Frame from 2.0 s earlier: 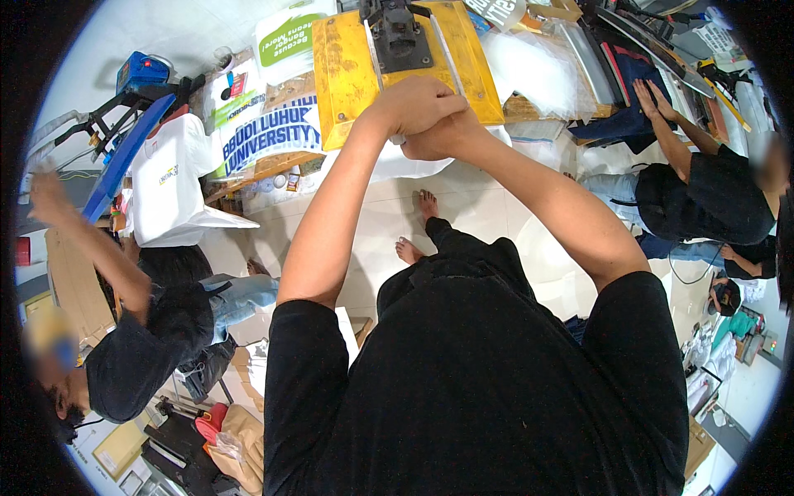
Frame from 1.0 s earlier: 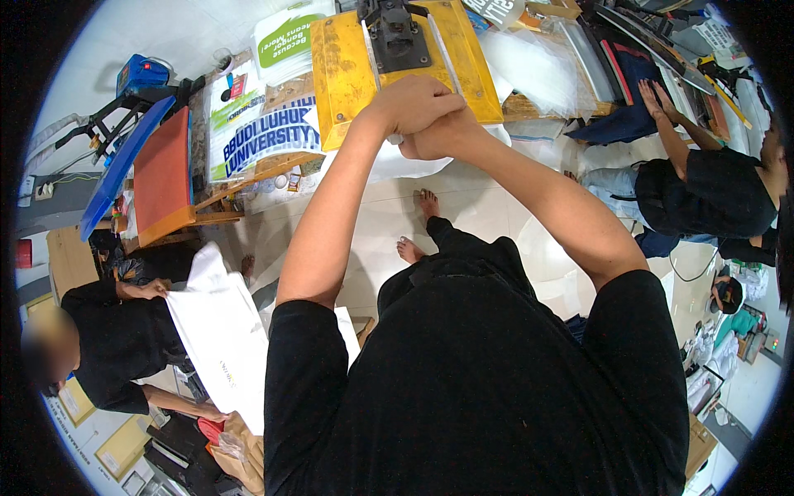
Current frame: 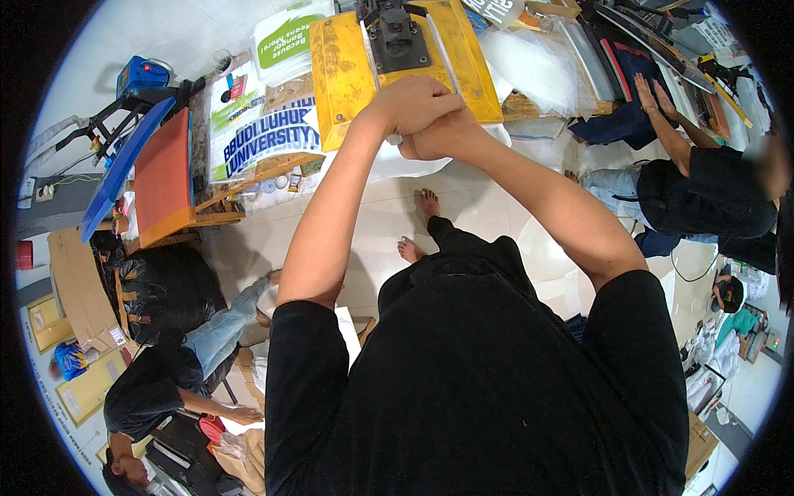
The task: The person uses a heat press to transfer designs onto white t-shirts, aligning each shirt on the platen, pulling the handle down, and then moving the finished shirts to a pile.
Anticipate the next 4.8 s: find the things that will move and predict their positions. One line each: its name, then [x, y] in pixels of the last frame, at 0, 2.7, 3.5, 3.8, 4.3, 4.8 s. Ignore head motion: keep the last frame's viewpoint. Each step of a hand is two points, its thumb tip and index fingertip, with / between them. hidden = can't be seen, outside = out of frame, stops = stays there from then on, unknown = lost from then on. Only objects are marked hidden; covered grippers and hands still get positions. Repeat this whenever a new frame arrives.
yellow heat press lid with handle: [404, 69] [381, 32] [393, 25] stops
left hand: [459, 103]/[444, 109] [396, 140]/[358, 124] [366, 139]/[330, 128] [368, 139]/[330, 129] [357, 142]/[324, 133] [354, 142]/[321, 132]

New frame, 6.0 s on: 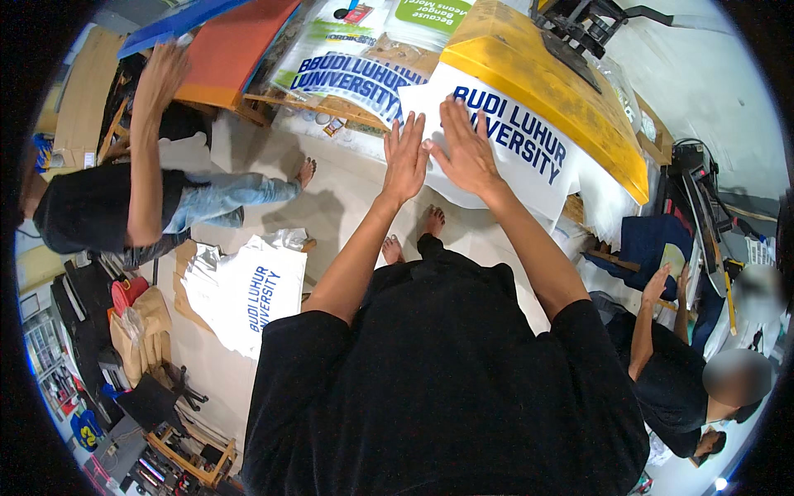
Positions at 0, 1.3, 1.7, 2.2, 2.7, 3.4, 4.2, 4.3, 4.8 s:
left hand: [427, 145]/[421, 116] [440, 133]/[433, 104] [420, 113]/[420, 93] [409, 107]/[426, 96] [417, 108]/[426, 96] [412, 103]/[430, 95] unknown
right hand: [429, 144]/[447, 104] [514, 187]/[547, 176] [488, 160]/[520, 138] [417, 145]/[439, 101] [441, 139]/[461, 104] [430, 155]/[439, 115] [446, 143]/[445, 128] stops

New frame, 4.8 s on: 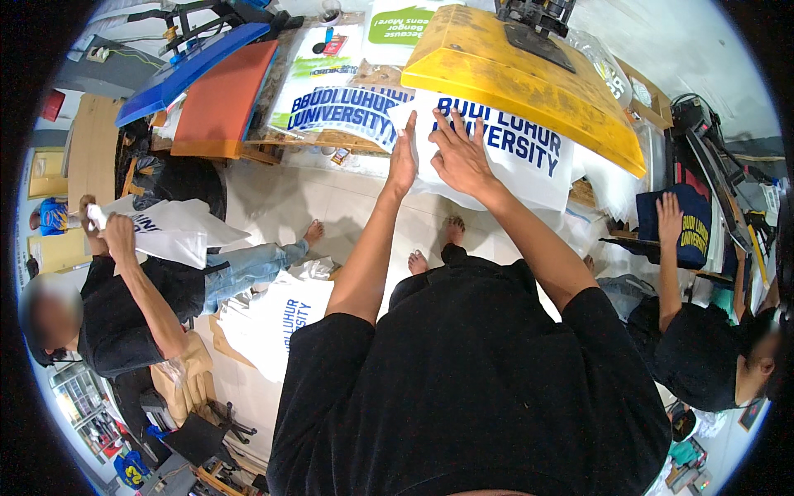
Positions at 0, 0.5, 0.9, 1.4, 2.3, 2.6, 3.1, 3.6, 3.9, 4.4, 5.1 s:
clear transfer film sheet: [498, 133] [498, 133] [498, 133] [498, 133] [498, 133] [498, 133] [498, 133] [498, 133] [498, 133] [497, 137] [555, 163]
left hand: [401, 127]/[413, 113] [403, 127]/[415, 113] [405, 128]/[414, 114] [407, 128]/[415, 114] [411, 130]/[416, 116] [412, 131]/[416, 117] [415, 131]/[417, 116] [418, 132]/[418, 118] [419, 133]/[419, 119] [421, 133]/[418, 118] [431, 138]/[413, 113]
right hand: [439, 157]/[436, 141] [439, 148]/[439, 135] [432, 142]/[439, 142] [432, 144]/[436, 144] [443, 142]/[450, 139] [431, 143]/[438, 142] [432, 142]/[438, 142] [437, 146]/[451, 139] [430, 143]/[439, 139] [432, 140]/[438, 141] [565, 140]/[579, 124]

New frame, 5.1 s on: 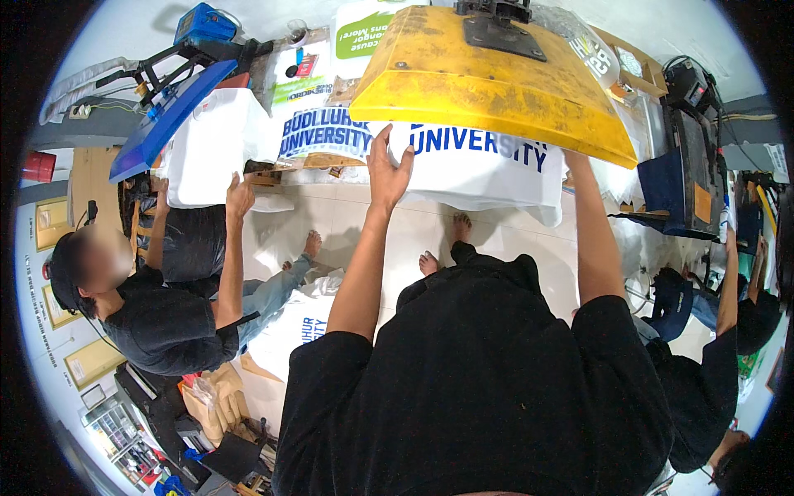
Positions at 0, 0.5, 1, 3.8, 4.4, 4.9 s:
yellow heat press lid with handle: [491, 79] [491, 79] [491, 79] [489, 110] [481, 108] [481, 110]
clear transfer film sheet: [546, 151] [619, 134] [613, 146] [627, 233] hidden hidden
left hand: [411, 149]/[390, 127] [401, 157]/[385, 131] [402, 156]/[377, 132] [403, 213]/[405, 202] [577, 145]/[575, 137] [535, 162]/[529, 162]
right hand: [552, 127]/[564, 107] [642, 152]/[633, 153] [622, 177]/[612, 171] outside [483, 200]/[480, 184] [475, 204]/[473, 188]

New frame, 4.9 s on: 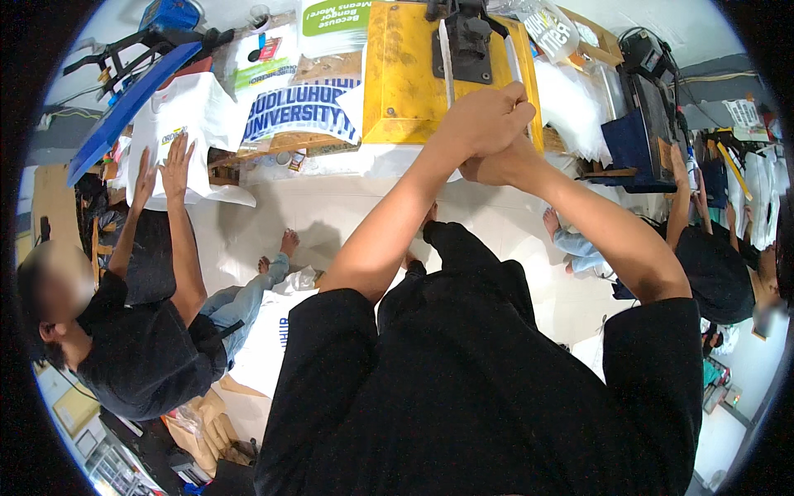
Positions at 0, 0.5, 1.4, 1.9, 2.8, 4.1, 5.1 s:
yellow heat press lid with handle: [452, 77] [450, 74] [450, 69] [449, 68] [448, 71] [439, 65] hidden
left hand: [523, 106]/[514, 110] [519, 107]/[511, 119] [524, 105]/[514, 114] [522, 105]/[512, 115] [518, 105]/[510, 121] [533, 85]/[520, 88] [378, 110]/[349, 102]
right hand: [462, 156]/[458, 141] [465, 154]/[462, 142] [463, 147]/[461, 136] [463, 149]/[462, 141] [462, 150]/[462, 141] [468, 127]/[459, 102] unknown

